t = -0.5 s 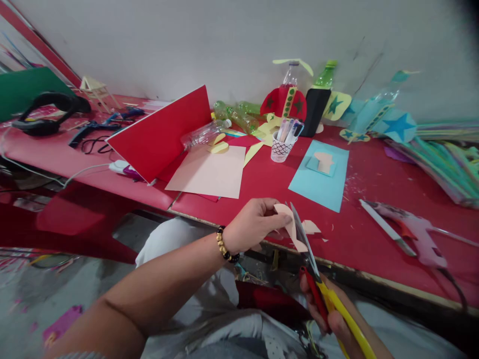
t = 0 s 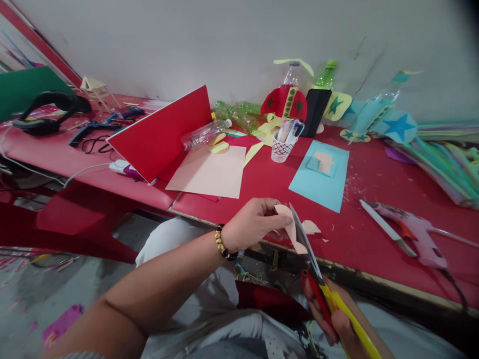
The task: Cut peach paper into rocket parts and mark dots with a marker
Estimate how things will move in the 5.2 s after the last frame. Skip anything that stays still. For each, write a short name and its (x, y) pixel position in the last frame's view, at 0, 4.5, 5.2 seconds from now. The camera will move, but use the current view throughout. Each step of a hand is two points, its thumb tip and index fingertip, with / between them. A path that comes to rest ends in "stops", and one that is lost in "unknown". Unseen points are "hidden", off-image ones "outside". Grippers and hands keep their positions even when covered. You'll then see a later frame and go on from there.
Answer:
scissors with red and yellow handles: (320, 284) hidden (320, 234)
peach paper propeller cutout: (284, 214) (277, 224) (260, 184)
peach paper offcut: (297, 240) (263, 248) (288, 225)
left hand: (298, 220)/(292, 226) (287, 229)/(272, 231) (272, 192)/(269, 181)

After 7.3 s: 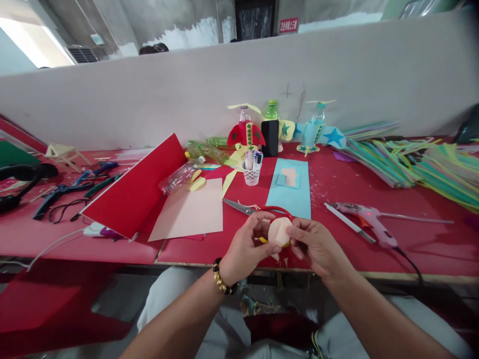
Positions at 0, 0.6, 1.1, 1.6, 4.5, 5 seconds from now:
peach paper propeller cutout: (279, 232) (285, 241) (296, 238) (297, 238) (228, 256) (228, 257)
left hand: (285, 246)/(275, 220) (286, 247)/(279, 243) (285, 253)/(281, 256) (285, 256)/(276, 250) (240, 242)/(232, 248) (240, 242)/(233, 248)
right hand: (287, 227)/(296, 238) (292, 233)/(301, 244) (320, 214)/(323, 223) (322, 217)/(327, 222) unknown

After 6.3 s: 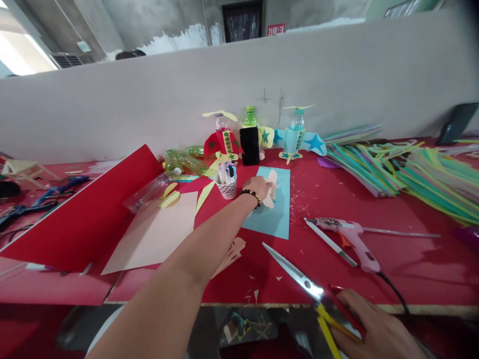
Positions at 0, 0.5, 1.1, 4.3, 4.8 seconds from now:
scissors with red and yellow handles: (323, 302) (321, 292) (322, 292) (166, 236) (166, 236)
peach paper offcut: (229, 257) (236, 249) (240, 231) hidden hidden
peach paper scrap: (238, 245) (241, 243) (243, 230) hidden hidden
thin curved peach paper sliver: (219, 224) (219, 224) (231, 227) hidden hidden
left hand: (272, 183)/(265, 187) (241, 277)/(241, 242) (238, 269)/(240, 238) unknown
right hand: (333, 319)/(333, 302) (327, 312)/(336, 298) (324, 309)/(335, 299) unknown

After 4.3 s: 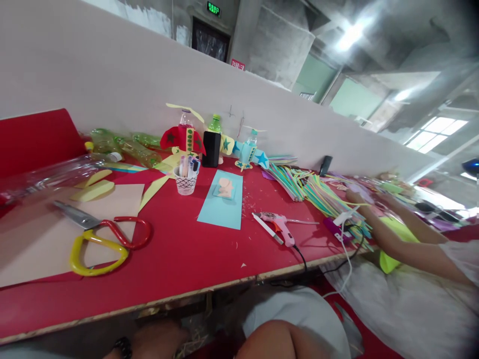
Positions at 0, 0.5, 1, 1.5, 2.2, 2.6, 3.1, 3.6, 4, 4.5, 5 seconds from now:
white marker with green tip: (267, 228) (267, 228) (267, 228) (254, 237) (212, 248) (200, 247) (163, 219) (219, 253) (222, 261) (220, 262) (220, 266)

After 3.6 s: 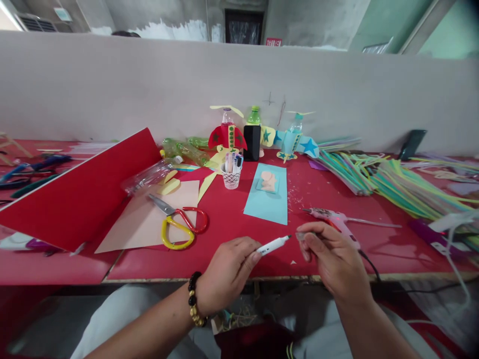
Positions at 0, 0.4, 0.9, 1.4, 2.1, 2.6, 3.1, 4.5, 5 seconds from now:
white marker with green tip: (269, 247) (272, 254) (270, 255) (270, 259) (207, 156) (225, 162) hidden hidden hidden
white marker with blue end: hidden hidden hidden hidden hidden hidden hidden (233, 161) (229, 151)
left hand: (260, 253)/(263, 262) (263, 259)/(264, 266) (260, 260)/(261, 267) (265, 265)/(263, 274) (219, 163)/(218, 159) (225, 168)/(226, 158) unknown
right hand: (305, 233)/(300, 231) (292, 245)/(286, 245) (285, 244)/(281, 250) (276, 250)/(277, 254) (277, 248)/(272, 242) stops

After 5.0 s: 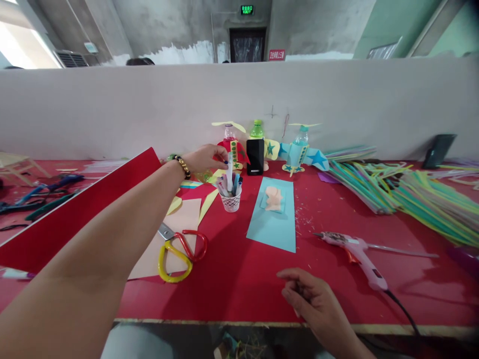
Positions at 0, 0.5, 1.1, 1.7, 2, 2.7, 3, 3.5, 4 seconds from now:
white marker with blue end: (230, 172) (229, 174) (219, 148) (271, 278) (289, 263) (299, 256) stops
white marker with grey cap: hidden hidden (231, 205) (210, 239) (221, 247) (221, 175) (224, 184) hidden hidden
left hand: (228, 168)/(227, 165) (228, 172)/(229, 169) (208, 135)/(206, 133) (253, 263)/(257, 253) (220, 245)/(221, 243) (222, 178)/(220, 171) (225, 182)/(224, 173) (233, 180)/(230, 176) (228, 186)/(227, 186)
right hand: (283, 288)/(276, 279) (283, 288)/(277, 278) (284, 286)/(278, 279) (279, 289)/(274, 281) (292, 278)/(290, 285) (298, 271)/(293, 270) stops

